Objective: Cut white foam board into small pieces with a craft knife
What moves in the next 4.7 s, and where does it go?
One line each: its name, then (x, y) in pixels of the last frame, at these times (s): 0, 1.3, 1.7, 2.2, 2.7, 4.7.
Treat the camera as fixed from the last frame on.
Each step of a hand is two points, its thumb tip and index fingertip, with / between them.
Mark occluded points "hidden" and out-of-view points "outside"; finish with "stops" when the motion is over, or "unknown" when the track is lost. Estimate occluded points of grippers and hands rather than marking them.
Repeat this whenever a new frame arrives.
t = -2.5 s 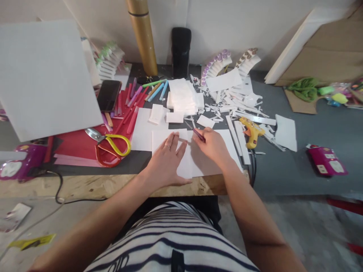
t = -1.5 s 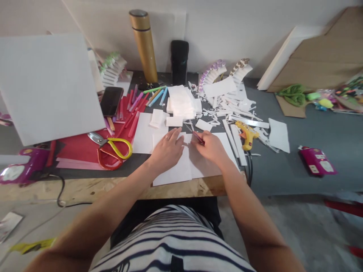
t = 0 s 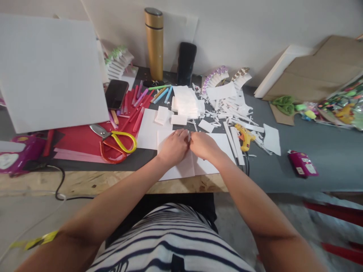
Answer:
dark red craft knife: hidden (191, 146) (191, 148) (192, 154) (194, 163) hidden
right hand: (194, 141)/(190, 144) (195, 153)/(191, 152) (195, 155)/(191, 155) (196, 165)/(193, 161) (198, 176)/(196, 161) unknown

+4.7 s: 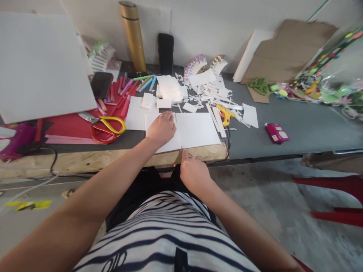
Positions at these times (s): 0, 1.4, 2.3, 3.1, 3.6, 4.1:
dark red craft knife: hidden (194, 139) (200, 125) hidden hidden (198, 110)
white foam board sheet: (163, 133) (165, 137) (167, 128) (167, 124) (175, 116) hidden
white foam board sheet: (197, 129) (198, 124) (196, 110) (195, 93) stops
long white foam strip: hidden hidden hidden hidden (156, 124) (187, 117)
left hand: (173, 123)/(175, 116) (175, 122)/(166, 114) (170, 97)/(160, 104) (164, 86)/(160, 96) (157, 83)/(153, 95) unknown

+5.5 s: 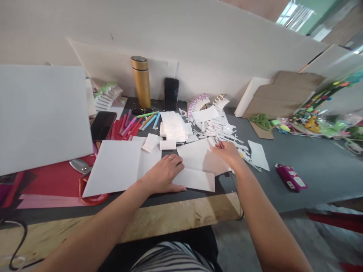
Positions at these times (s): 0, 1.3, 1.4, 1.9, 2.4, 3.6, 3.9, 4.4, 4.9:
dark red craft knife: (220, 144) (196, 169) (193, 171) (208, 139) (207, 139) (192, 143) stops
white foam board sheet: (203, 156) (223, 152) stops
long white foam strip: (190, 179) (181, 163) (180, 163) (188, 165) (188, 160) (197, 179) (199, 177) (198, 173) (196, 177)
small white foam rectangle: (168, 144) (168, 144) (168, 144) (168, 144) (168, 144) (184, 156) (181, 159) stops
left hand: (186, 188)/(182, 170) (178, 172)/(173, 161) (177, 172)/(173, 160) (181, 174)/(179, 159) (181, 162)/(175, 161) (182, 164)/(186, 157) (183, 166)/(183, 150) (181, 159)/(182, 151) (178, 156)/(183, 155)
right hand: (212, 149)/(216, 150) (197, 185)/(195, 178) (198, 186)/(196, 181) (204, 143)/(200, 143) (198, 144)/(201, 143) (189, 158)/(184, 146) (188, 154)/(185, 149) (186, 155)/(189, 156) (186, 156)/(190, 157)

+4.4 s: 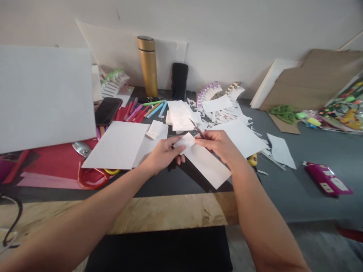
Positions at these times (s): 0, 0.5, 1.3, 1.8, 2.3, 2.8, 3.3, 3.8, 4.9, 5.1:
dark red craft knife: (200, 131) (202, 130) (231, 118) (230, 121) (240, 120) (220, 127) (203, 134) (207, 130) (203, 136) (205, 134)
long white foam strip: (208, 163) (205, 167) (201, 134) (197, 129) (198, 138) (200, 151) (201, 163) stops
small white foam rectangle: (184, 143) (185, 145) (173, 135) (170, 134) (179, 137) (184, 142) (186, 141) stops
left hand: (187, 146)/(189, 138) (184, 142)/(190, 143) (171, 133)/(172, 134) (175, 136)/(173, 134) (179, 142)/(176, 144) (183, 145)/(187, 140) (183, 142)/(186, 136) (179, 138)/(186, 136) (184, 146)/(188, 136) (183, 145)/(188, 134)
right hand: (194, 141)/(197, 143) (193, 142)/(198, 144) (211, 125)/(227, 130) (207, 123)/(220, 133) (220, 120)/(224, 120) (192, 139)/(187, 137) (193, 141)/(193, 141) (194, 140)/(192, 138) (195, 149)/(192, 143) (195, 148)/(191, 141)

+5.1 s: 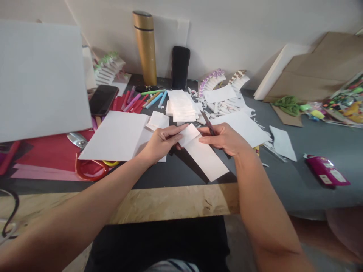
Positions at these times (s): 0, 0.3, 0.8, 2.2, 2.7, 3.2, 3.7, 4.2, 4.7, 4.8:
dark red craft knife: (208, 125) (210, 122) (206, 125) (199, 137) (225, 113) (211, 122) (191, 141) (192, 141) stops
long white foam strip: (204, 155) (203, 152) (209, 157) (205, 154) (198, 150) stops
small white foam rectangle: (188, 135) (188, 133) (192, 141) (187, 152) (182, 149) (184, 148) (182, 148) (186, 147) stops
left hand: (185, 137)/(190, 125) (184, 135)/(188, 124) (191, 138)/(194, 130) (190, 148)/(189, 142) (182, 142)/(182, 137) (183, 143)/(182, 139) (183, 144)/(180, 138) (180, 143)/(178, 138) (185, 155)/(183, 139) (183, 155)/(184, 140)
right hand: (198, 140)/(193, 133) (197, 137)/(193, 131) (198, 139)/(200, 140) (194, 141)/(203, 145) (215, 118)/(212, 128) (202, 132)/(200, 127) (188, 160)/(183, 139) stops

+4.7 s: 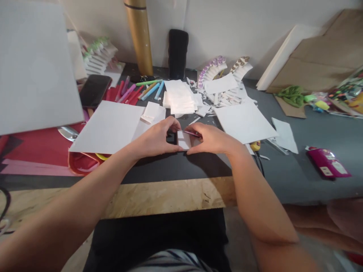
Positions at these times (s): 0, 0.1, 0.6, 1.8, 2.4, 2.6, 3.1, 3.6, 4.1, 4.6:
dark red craft knife: (193, 134) (193, 134) (201, 131) (192, 127) (192, 127) (192, 128) (192, 129) (192, 129) (192, 129) (196, 127)
left hand: (182, 149)/(180, 132) (181, 149)/(181, 132) (181, 150)/(184, 137) (181, 152)/(182, 136) (177, 148)/(182, 136) (175, 147)/(181, 136) (174, 141)/(181, 136) (173, 141)/(182, 136) (184, 153)/(187, 139) (186, 150)/(189, 140)
right hand: (188, 153)/(184, 133) (188, 153)/(184, 131) (200, 147)/(194, 133) (184, 141)/(189, 133) (184, 141)/(187, 135) (184, 141)/(187, 135) (184, 141)/(187, 135) (184, 141)/(187, 135) (184, 141)/(186, 136) (187, 137)/(189, 132)

